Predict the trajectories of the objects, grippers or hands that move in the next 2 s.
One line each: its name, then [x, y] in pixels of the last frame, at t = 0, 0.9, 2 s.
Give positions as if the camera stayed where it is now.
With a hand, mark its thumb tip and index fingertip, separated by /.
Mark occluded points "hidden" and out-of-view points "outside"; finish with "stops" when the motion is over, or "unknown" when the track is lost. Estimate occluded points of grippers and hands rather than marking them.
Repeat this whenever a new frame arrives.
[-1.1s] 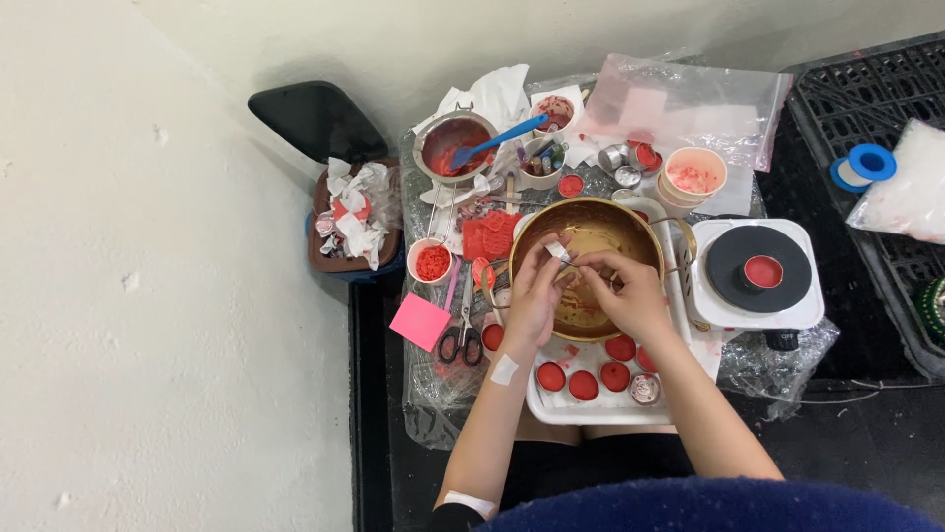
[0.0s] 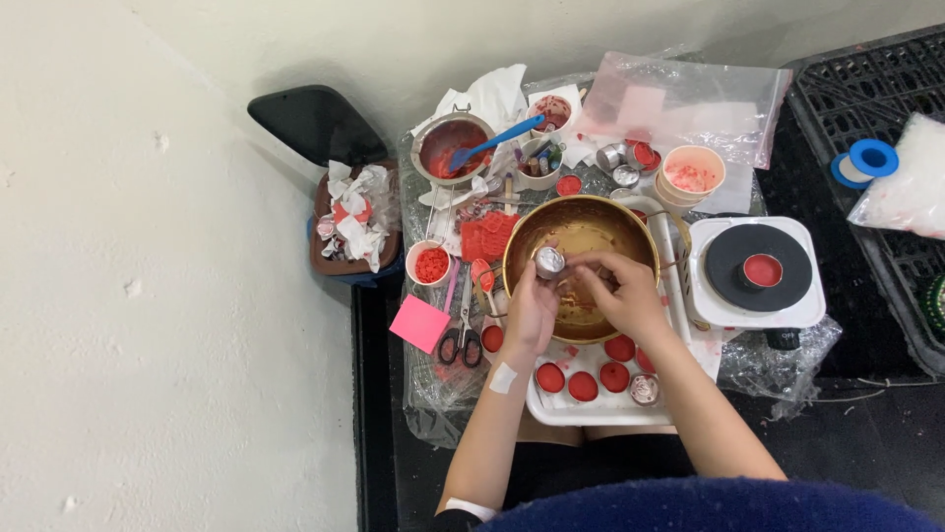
small aluminum tealight cup with red wax: [549, 262] [544, 267] [578, 292]
left hand: [531, 260]/[557, 241] [522, 257]/[552, 246] [595, 308]/[570, 268]
right hand: [580, 272]/[574, 261] [579, 274]/[573, 261] [584, 315]/[592, 275]

